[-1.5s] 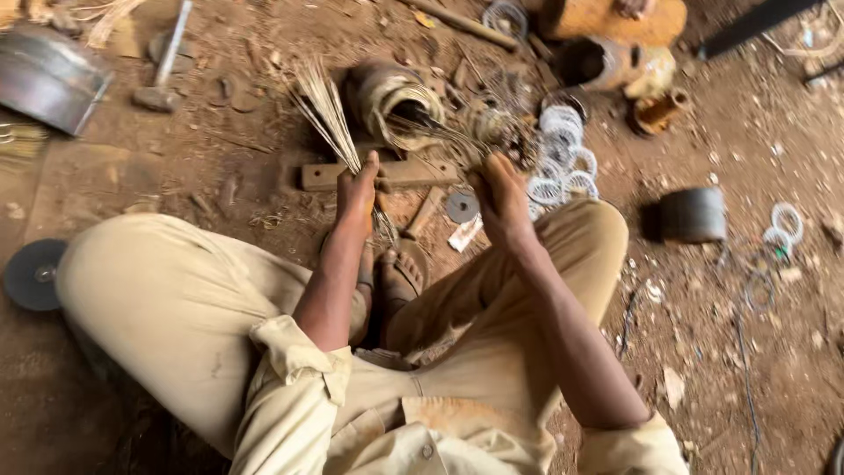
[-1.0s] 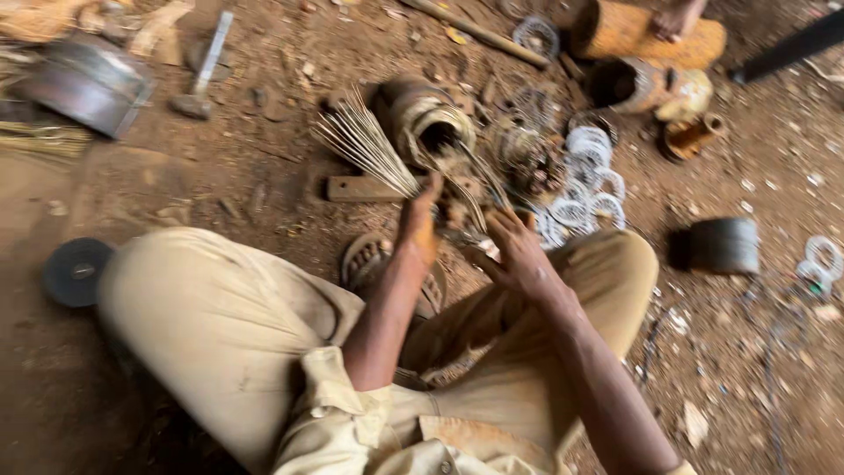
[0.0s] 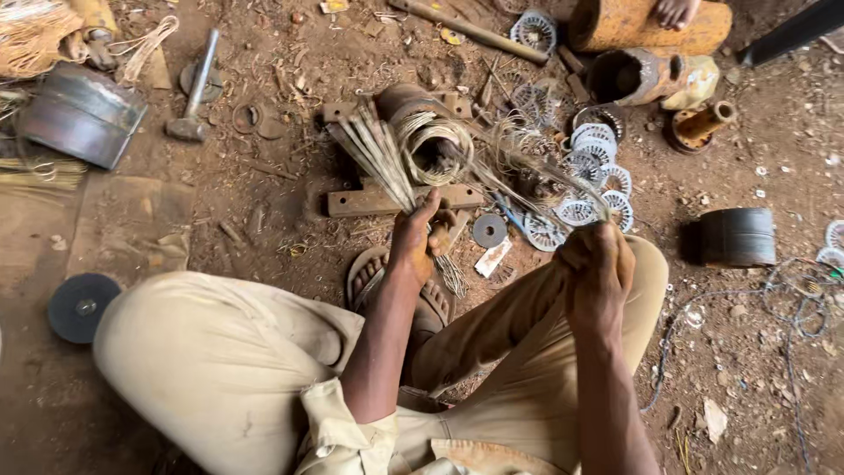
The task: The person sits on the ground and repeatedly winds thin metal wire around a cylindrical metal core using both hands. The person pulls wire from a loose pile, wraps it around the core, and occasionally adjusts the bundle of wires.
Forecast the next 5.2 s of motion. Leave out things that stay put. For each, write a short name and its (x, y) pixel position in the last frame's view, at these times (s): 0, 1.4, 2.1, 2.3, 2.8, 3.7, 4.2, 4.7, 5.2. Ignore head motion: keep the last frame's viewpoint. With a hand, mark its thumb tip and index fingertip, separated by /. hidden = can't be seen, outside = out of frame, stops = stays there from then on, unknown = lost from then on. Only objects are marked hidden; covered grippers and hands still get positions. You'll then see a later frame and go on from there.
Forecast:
bundle of thin metal wires: (396, 189) (393, 198) (394, 186) (415, 185) (599, 171) (394, 181) (315, 159) (316, 157) (330, 161)
left hand: (440, 187)/(453, 203) (440, 202)/(446, 223) (445, 206)/(444, 236) (452, 210)/(452, 235) (381, 188)/(438, 184) (433, 205)/(435, 206) (344, 154)/(364, 181) (351, 150)/(368, 180) (360, 160)/(382, 179)
right hand: (609, 224)/(592, 242) (435, 280)/(457, 216) (444, 279)/(460, 276) (425, 287)/(454, 246) (544, 189)/(542, 207) (411, 266)/(422, 231) (428, 200)/(431, 166) (423, 184)/(423, 180) (410, 217)/(416, 191)

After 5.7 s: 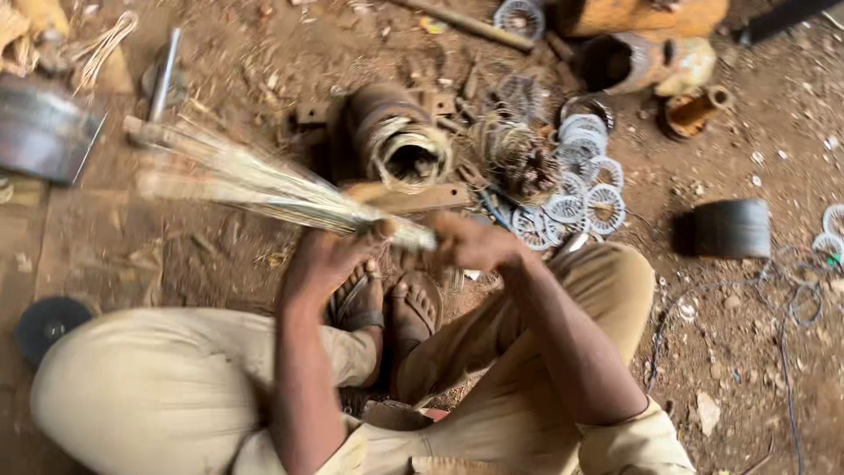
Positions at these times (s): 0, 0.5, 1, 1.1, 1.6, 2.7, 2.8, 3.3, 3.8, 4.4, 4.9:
bundle of thin metal wires: (310, 202) (393, 269) (386, 282) (382, 286) (419, 316) (417, 322) (313, 278) hidden hidden hidden hidden
left hand: (388, 234)/(366, 252) (348, 275)/(355, 252) (356, 294)/(352, 275) (370, 302)/(364, 279) (439, 341)/(410, 313) (466, 342)/(448, 350) (404, 297)/(389, 299) (112, 162)/(84, 125) (307, 283)/(301, 255) (322, 295)/(320, 259) (324, 275)/(320, 251)
right hand: (430, 259)/(418, 239) (460, 278)/(453, 270) (450, 287)/(451, 270) (438, 305)/(424, 261) (416, 350)/(397, 298) (412, 343)/(390, 291) (412, 330)/(393, 277) (433, 266)/(415, 231) (410, 212)/(404, 169) (415, 195)/(410, 185) (410, 162)/(410, 160)

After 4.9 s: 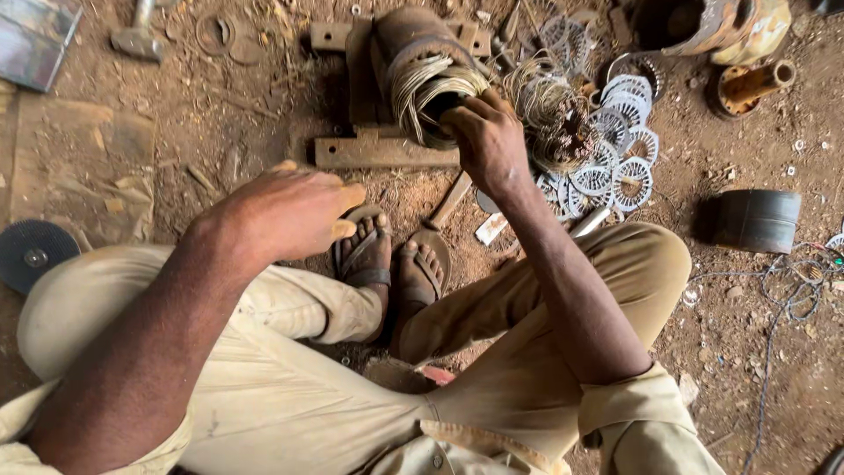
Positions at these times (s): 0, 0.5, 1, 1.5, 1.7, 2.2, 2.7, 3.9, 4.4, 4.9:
bundle of thin metal wires: hidden hidden hidden hidden (347, 71) (369, 75) (390, 94) (338, 127) (198, 46) (321, 82)
left hand: (350, 239)/(344, 211) (348, 228)/(340, 199) (329, 224)/(322, 196) (477, 183)/(492, 127) (386, 94)/(392, 78) (393, 85)/(407, 98) (425, 110)/(412, 111) (404, 147)/(385, 123) (258, 90)/(283, 153) (377, 110)/(369, 165)
right hand: (446, 121)/(445, 118) (447, 119)/(444, 120) (458, 159)/(463, 167) (515, 261)/(504, 254) (468, 233)/(463, 210) (476, 104)/(474, 115) (465, 125)/(462, 129) (391, 230)/(405, 231) (483, 139)/(473, 120) (450, 133)/(446, 135)

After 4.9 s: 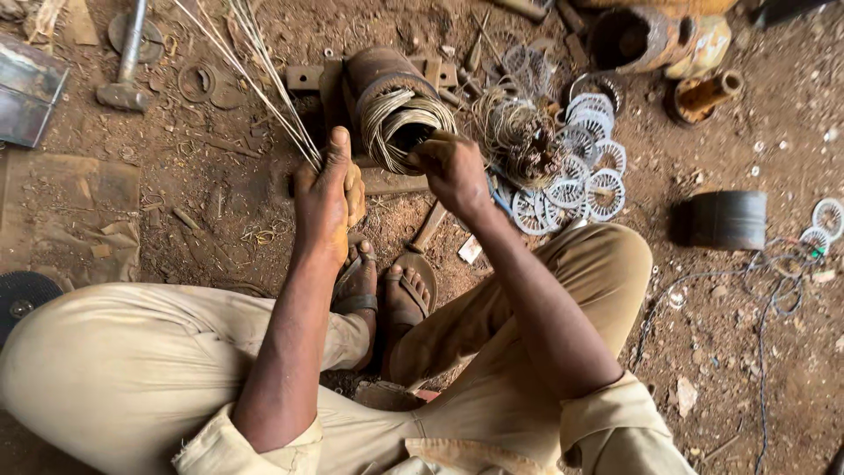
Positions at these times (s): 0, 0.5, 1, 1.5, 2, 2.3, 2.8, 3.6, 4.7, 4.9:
bundle of thin metal wires: (283, 112) (336, 112) (353, 115) (323, 140) (324, 126) (316, 118) (307, 133) (287, 148) (386, 174) (342, 194)
left hand: (337, 134)/(336, 186) (380, 152)/(380, 189) (388, 153)/(395, 157) (360, 169)/(363, 202) (354, 157)/(369, 199) (351, 147)/(367, 193) (337, 142)/(377, 168) (345, 158)/(341, 129) (460, 224)/(458, 184) (377, 208)/(351, 120)
right hand: (417, 153)/(414, 155) (417, 181)/(419, 151) (411, 171)/(421, 171) (428, 223)/(450, 231) (562, 270)/(552, 300) (832, 243)/(751, 237) (453, 156)/(456, 173) (376, 249)/(386, 219) (412, 264)/(410, 263) (401, 291)/(389, 284)

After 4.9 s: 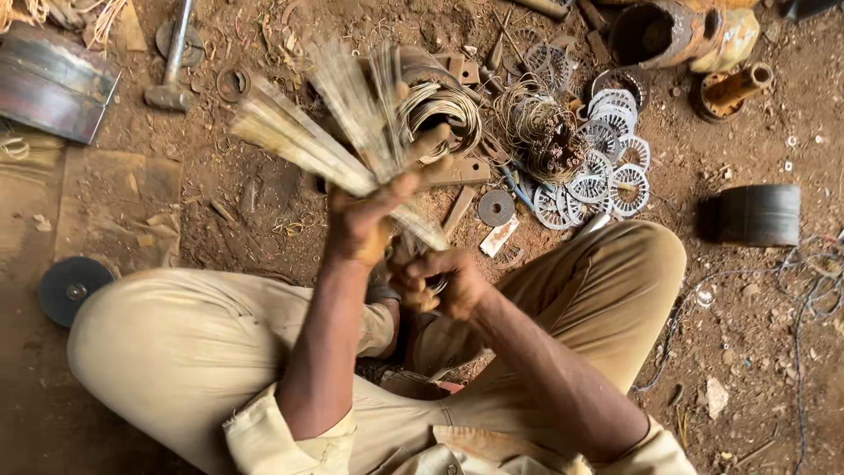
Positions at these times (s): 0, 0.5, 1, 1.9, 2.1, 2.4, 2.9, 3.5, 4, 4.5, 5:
bundle of thin metal wires: (369, 178) (331, 194) (341, 199) (330, 173) (379, 144) (418, 189) (430, 209) (450, 185) (371, 278) hidden hidden
left hand: (404, 185)/(379, 104) (411, 196)/(424, 151) (410, 186)/(429, 181) (372, 181)/(413, 177) (436, 214)/(412, 190) (409, 193)/(410, 186) (454, 217)/(439, 210) (482, 215)/(468, 171) (440, 348)/(447, 254) (336, 229)/(336, 180) (346, 222)/(344, 177)
right hand: (424, 275)/(412, 268) (389, 310)/(391, 251) (385, 273)/(391, 257) (394, 276)/(399, 243) (432, 230)/(437, 235) (478, 208)/(487, 196) (420, 257)/(415, 219) (451, 248)/(444, 231) (433, 268)/(421, 231) (435, 171)/(439, 133) (429, 131)/(431, 135)

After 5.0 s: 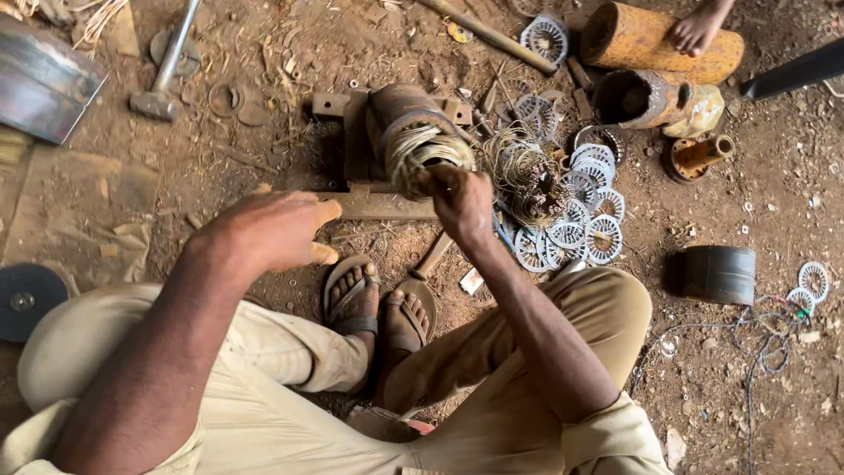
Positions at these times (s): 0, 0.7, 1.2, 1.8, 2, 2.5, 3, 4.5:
bundle of thin metal wires: hidden hidden (479, 303) (217, 194) (262, 192) (262, 185) (279, 185) (333, 160)
left hand: (335, 262)/(336, 215) (340, 259)/(336, 223) (447, 318)/(475, 253) (270, 193)/(315, 228) (304, 200)/(345, 230) (297, 199)/(354, 228) (331, 207)/(371, 240) (368, 194)/(391, 231)
right hand: (422, 174)/(423, 178) (455, 217)/(451, 234) (502, 318)/(507, 308) (448, 239)/(457, 205) (423, 193)/(427, 173) (428, 180)/(434, 181) (435, 178)/(435, 176) (496, 247)/(493, 270)

